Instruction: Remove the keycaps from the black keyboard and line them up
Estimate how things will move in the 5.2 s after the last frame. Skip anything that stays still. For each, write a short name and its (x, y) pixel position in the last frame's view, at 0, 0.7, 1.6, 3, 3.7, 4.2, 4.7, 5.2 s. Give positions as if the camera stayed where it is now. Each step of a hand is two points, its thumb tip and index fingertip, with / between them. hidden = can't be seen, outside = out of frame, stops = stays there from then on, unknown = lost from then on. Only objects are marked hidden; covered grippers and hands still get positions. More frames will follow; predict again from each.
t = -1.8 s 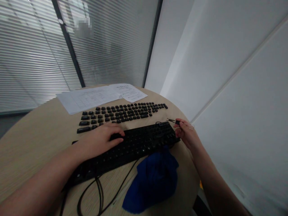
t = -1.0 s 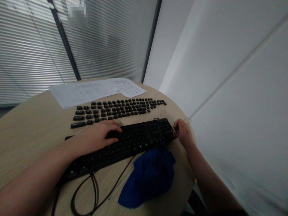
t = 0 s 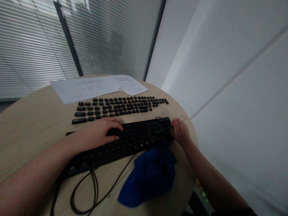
keycap puller with black handle and wire loop: (174, 126) (177, 127) (167, 131) (154, 125) hidden hidden hidden hidden
small black keycap: hidden hidden (152, 127) (124, 122) (151, 115) (154, 110) stops
left hand: (118, 137)/(123, 132) (119, 137)/(123, 131) (132, 132)/(133, 130) (125, 124)/(120, 128) (131, 131)/(131, 133) (120, 121)/(120, 126) stops
right hand: (172, 118)/(172, 127) (178, 118)/(175, 127) (164, 128)/(162, 132) (153, 123)/(148, 128) (153, 117)/(150, 114) (156, 111)/(153, 110) (156, 109)/(153, 107) (155, 110)/(152, 107)

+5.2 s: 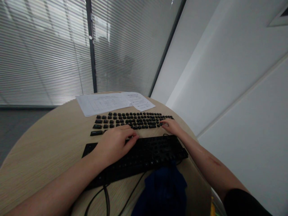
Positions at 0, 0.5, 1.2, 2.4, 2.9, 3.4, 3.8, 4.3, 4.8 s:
keycap puller with black handle and wire loop: hidden hidden hidden (190, 144) (190, 144) (189, 144) (189, 144) (187, 147) (163, 165)
small black keycap: hidden hidden hidden hidden hidden hidden hidden (175, 146) (148, 145)
left hand: (137, 136)/(135, 140) (136, 135)/(134, 140) (135, 135)/(134, 139) (132, 150)/(137, 142) (132, 150)/(137, 142) (132, 150)/(137, 142) (132, 150)/(137, 142) (139, 148)/(140, 144) (149, 147)/(146, 148)
right hand: (162, 126)/(160, 122) (164, 127)/(162, 125) (164, 127)/(162, 125) (189, 136)/(188, 141) unknown

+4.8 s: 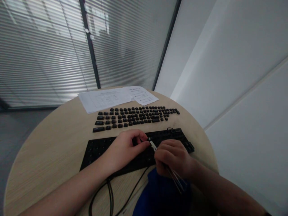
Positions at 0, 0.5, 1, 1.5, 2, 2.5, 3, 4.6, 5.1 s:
keycap puller with black handle and wire loop: (165, 162) (152, 157) (155, 153) (162, 145) (158, 151) hidden hidden hidden (195, 137)
small black keycap: (149, 140) (144, 139) (144, 137) (144, 137) (150, 142) (172, 117) stops
left hand: (150, 143)/(147, 143) (144, 143)/(141, 145) (143, 141)/(140, 143) (143, 139)/(139, 142) (151, 145)/(148, 148) (139, 138)/(140, 139) (140, 139)/(141, 137) (133, 147)/(138, 141) (133, 148)/(138, 141)
right hand: (157, 157)/(157, 165) (149, 156)/(151, 164) (152, 152)/(153, 160) (158, 140)/(155, 143) (153, 145)/(150, 142) (172, 118)/(172, 117) (170, 119)/(168, 116) unknown

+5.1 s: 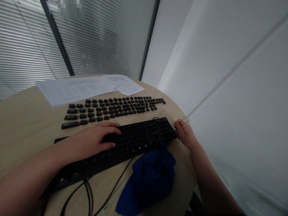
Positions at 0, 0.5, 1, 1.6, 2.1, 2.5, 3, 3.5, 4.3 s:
keycap puller with black handle and wire loop: (178, 125) hidden hidden (150, 131) (133, 148) (132, 146) (139, 124) hidden hidden
small black keycap: hidden hidden hidden (138, 129) (121, 127) (119, 128) (126, 133) (129, 137) (161, 105)
left hand: (114, 143)/(121, 135) (115, 142)/(121, 135) (114, 142)/(121, 135) (121, 137)/(124, 132) (121, 131)/(119, 131) (120, 130)/(116, 133) (126, 134)/(118, 137) (129, 139)/(122, 142) (114, 128)/(115, 130)

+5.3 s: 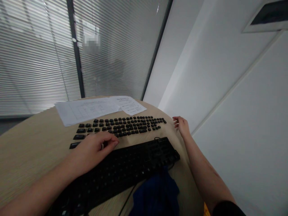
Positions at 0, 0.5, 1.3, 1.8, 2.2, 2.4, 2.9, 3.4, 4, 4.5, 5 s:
keycap puller with black handle and wire loop: hidden (187, 141) (185, 148) (184, 148) (182, 149) (181, 150) (182, 150) (179, 152) (184, 150) stops
left hand: (119, 142)/(118, 146) (122, 156)/(124, 153) (121, 162)/(126, 155) (121, 162)/(127, 155) (121, 162)/(126, 154) (121, 162)/(126, 154) (121, 162)/(126, 155) (121, 162)/(127, 155) (121, 163)/(126, 155) (127, 170)/(129, 153) (134, 184)/(143, 164)
right hand: (178, 115)/(172, 119) (191, 140)/(188, 141) (186, 140)/(185, 147) (186, 141)/(184, 147) (182, 143)/(182, 149) (181, 144)/(182, 149) (182, 143)/(182, 149) (178, 147)/(179, 152) (185, 144)/(184, 150) (184, 146)/(182, 150) (183, 146)/(182, 150)

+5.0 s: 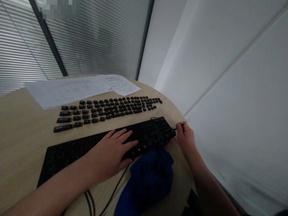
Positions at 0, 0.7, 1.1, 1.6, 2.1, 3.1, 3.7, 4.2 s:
keycap puller with black handle and wire loop: (177, 127) (182, 127) (181, 127) (146, 158) (154, 140) hidden hidden hidden
black keycap: (173, 130) (176, 130) (168, 126) (129, 135) (122, 132) (154, 112) (158, 107) (158, 107)
left hand: (129, 160)/(137, 143) (127, 160)/(136, 144) (132, 160)/(138, 141) (129, 138)/(124, 143) (124, 134)/(115, 140) (106, 131)/(106, 131) (107, 138)/(111, 136) (104, 141)/(113, 134)
right hand: (177, 124)/(176, 127) (183, 123)/(182, 127) (178, 126)/(177, 128) (140, 155)/(137, 161) (147, 137)/(146, 142) (153, 114)/(152, 113) (159, 108)/(161, 111) (162, 105)/(163, 107)

